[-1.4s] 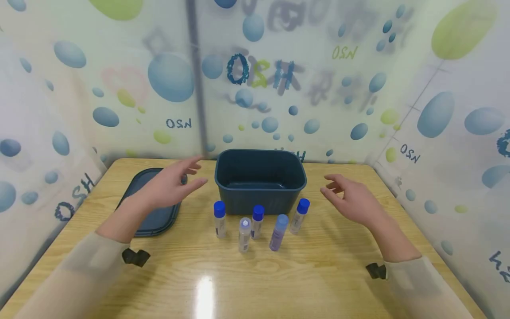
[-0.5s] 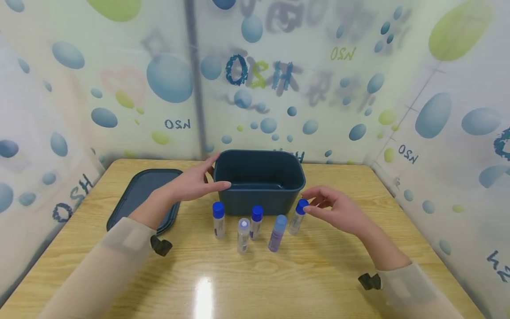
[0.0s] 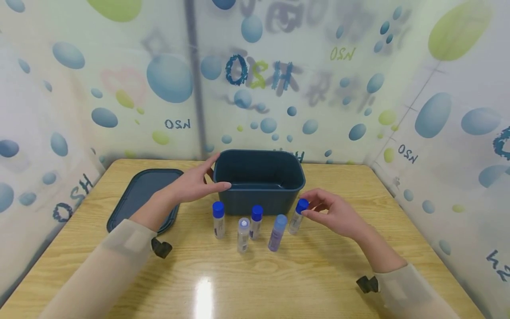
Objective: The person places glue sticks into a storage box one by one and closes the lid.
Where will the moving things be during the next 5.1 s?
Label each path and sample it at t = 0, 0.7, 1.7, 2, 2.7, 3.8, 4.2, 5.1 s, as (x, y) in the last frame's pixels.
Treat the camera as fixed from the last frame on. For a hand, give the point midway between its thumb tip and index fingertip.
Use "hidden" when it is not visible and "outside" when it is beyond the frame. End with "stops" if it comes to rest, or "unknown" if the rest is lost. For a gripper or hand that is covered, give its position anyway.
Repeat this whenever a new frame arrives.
clear glue stick with dark blue cap: (299, 217) (305, 213) (311, 171) (301, 161) (277, 159) (247, 166) (243, 168) (239, 173)
right hand: (297, 207) (305, 202) (314, 157) (305, 146) (276, 146) (243, 154) (240, 157) (235, 164)

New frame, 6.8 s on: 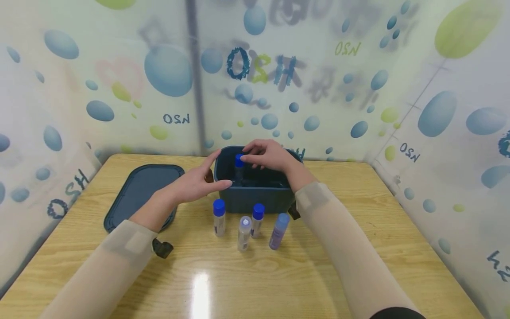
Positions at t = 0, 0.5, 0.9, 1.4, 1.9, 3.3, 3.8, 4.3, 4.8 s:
purple glue stick with light blue cap: (279, 231) (279, 231) (279, 231) (279, 231) (279, 231) (280, 232) (288, 221) (290, 192) (287, 164)
right hand: (238, 155) (246, 138) (269, 151) (281, 193) (278, 219) (278, 224) (288, 213) (292, 182) (290, 153)

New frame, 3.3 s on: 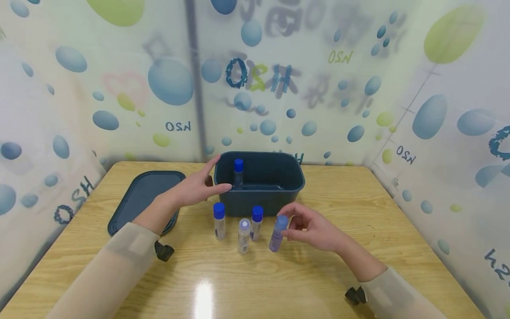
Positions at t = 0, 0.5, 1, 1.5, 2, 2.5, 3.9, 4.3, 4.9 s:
purple glue stick with light blue cap: (278, 234) (285, 222) (287, 193) (283, 166) (271, 164) (261, 168) (257, 174) stops
right hand: (276, 226) (285, 214) (288, 183) (285, 156) (271, 153) (258, 155) (253, 165) stops

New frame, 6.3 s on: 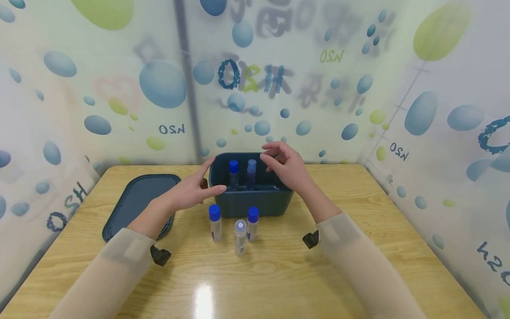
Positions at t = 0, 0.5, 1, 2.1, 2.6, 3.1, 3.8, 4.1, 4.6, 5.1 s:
clear glue stick with dark blue cap: (253, 224) (253, 224) (253, 224) (253, 224) (253, 223) (258, 220) (279, 192) (284, 178) (287, 163) (280, 164)
right hand: (258, 152) (271, 175) (277, 201) (247, 214) (248, 213) (255, 211) (280, 181) (286, 166) (290, 150) (279, 150)

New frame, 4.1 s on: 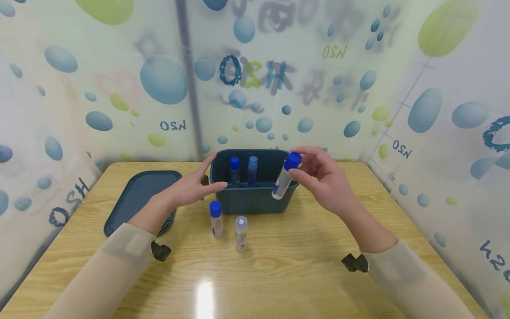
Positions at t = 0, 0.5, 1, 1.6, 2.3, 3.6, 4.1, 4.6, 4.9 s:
clear glue stick with dark blue cap: (285, 175) (289, 160) (282, 161) (273, 163) (271, 166) (270, 172) stops
right hand: (288, 163) (291, 147) (280, 147) (271, 150) (269, 154) (268, 162) (267, 162) (269, 158) (273, 151)

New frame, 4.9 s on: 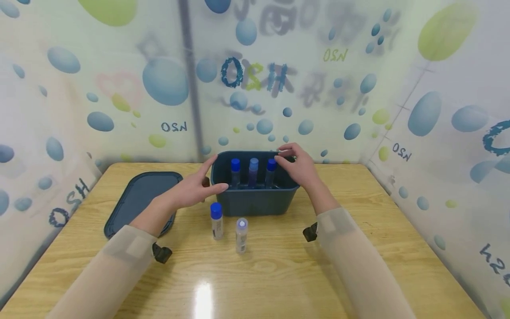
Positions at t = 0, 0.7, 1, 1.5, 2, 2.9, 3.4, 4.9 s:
clear glue stick with transparent cap: (241, 236) (241, 236) (241, 236) (241, 236) (242, 236) (245, 233) (253, 215) (254, 169)
right hand: (274, 153) (273, 163) (262, 187) (241, 215) (236, 228) (241, 226) (250, 207) (251, 157)

